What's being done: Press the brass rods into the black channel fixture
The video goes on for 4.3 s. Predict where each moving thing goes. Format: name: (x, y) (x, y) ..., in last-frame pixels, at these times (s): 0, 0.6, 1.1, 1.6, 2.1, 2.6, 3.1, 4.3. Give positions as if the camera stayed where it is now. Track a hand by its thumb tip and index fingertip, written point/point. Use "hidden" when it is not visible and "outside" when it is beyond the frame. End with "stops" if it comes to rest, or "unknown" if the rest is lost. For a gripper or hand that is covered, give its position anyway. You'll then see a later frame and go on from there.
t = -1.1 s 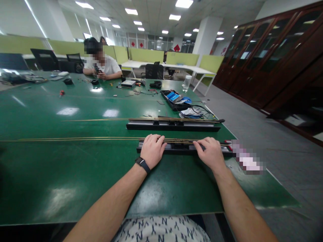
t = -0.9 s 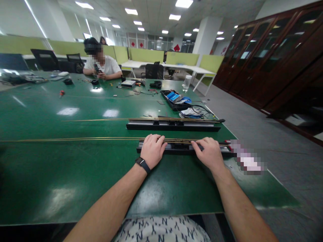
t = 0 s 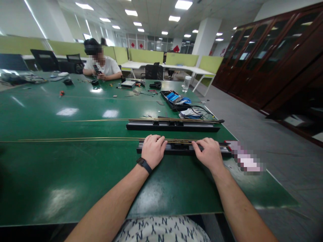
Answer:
right hand: (194, 143)/(196, 146) (190, 143)/(194, 146) (192, 143)/(196, 146) (191, 143)/(196, 147) (191, 143)/(196, 147) (194, 143)/(200, 148) (195, 143)/(201, 148) (194, 142)/(204, 150)

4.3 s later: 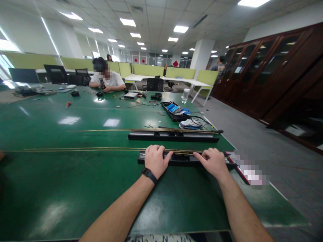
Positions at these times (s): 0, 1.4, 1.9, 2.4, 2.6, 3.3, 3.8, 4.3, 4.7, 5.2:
single thin brass rod: hidden hidden (224, 155) (232, 155) (238, 155) (195, 130) (175, 134) (174, 138) stops
left hand: (171, 152)/(165, 151) (171, 152)/(165, 151) (171, 153)/(165, 151) (170, 153)/(164, 151) (169, 153)/(163, 151) (167, 154)/(163, 151) stops
right hand: (194, 153)/(205, 160) (196, 153)/(207, 160) (198, 153)/(208, 160) (204, 153)/(214, 160) (212, 152)/(223, 160) (164, 130)/(170, 135) (141, 133)/(148, 138) (139, 136)/(146, 140) stops

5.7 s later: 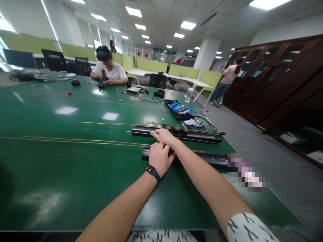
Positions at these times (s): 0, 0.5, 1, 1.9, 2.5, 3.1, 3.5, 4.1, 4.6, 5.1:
pair of long brass rods: (113, 143) (113, 143) (113, 143) (116, 144) (121, 144) stops
left hand: (173, 152)/(169, 149) (173, 152)/(169, 148) (172, 152)/(169, 148) (176, 152)/(173, 148) (177, 153)/(176, 147) (177, 153)/(177, 147) (177, 153)/(177, 147) (177, 153)/(177, 147) (176, 152)/(177, 151) (177, 151)/(178, 150)
right hand: (150, 133)/(154, 138) (152, 138)/(150, 137) (148, 135)/(146, 135) (206, 144)/(204, 143) (211, 147)/(209, 148) (209, 148)/(206, 150) (204, 149)/(202, 148) (203, 148)/(202, 153) (203, 149)/(201, 153) (202, 149)/(199, 152)

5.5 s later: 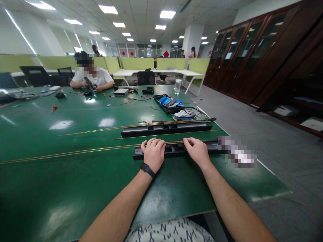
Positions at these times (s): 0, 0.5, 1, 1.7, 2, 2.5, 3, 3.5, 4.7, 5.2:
pair of long brass rods: (103, 149) (103, 149) (103, 148) (105, 148) (105, 147) (106, 145) (109, 144) (114, 143) (109, 145) (105, 148)
left hand: (164, 145)/(165, 144) (160, 146)/(160, 141) stops

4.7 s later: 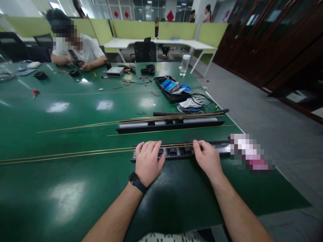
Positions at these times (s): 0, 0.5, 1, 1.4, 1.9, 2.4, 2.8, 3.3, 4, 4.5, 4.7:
pair of long brass rods: (100, 152) (95, 156) stops

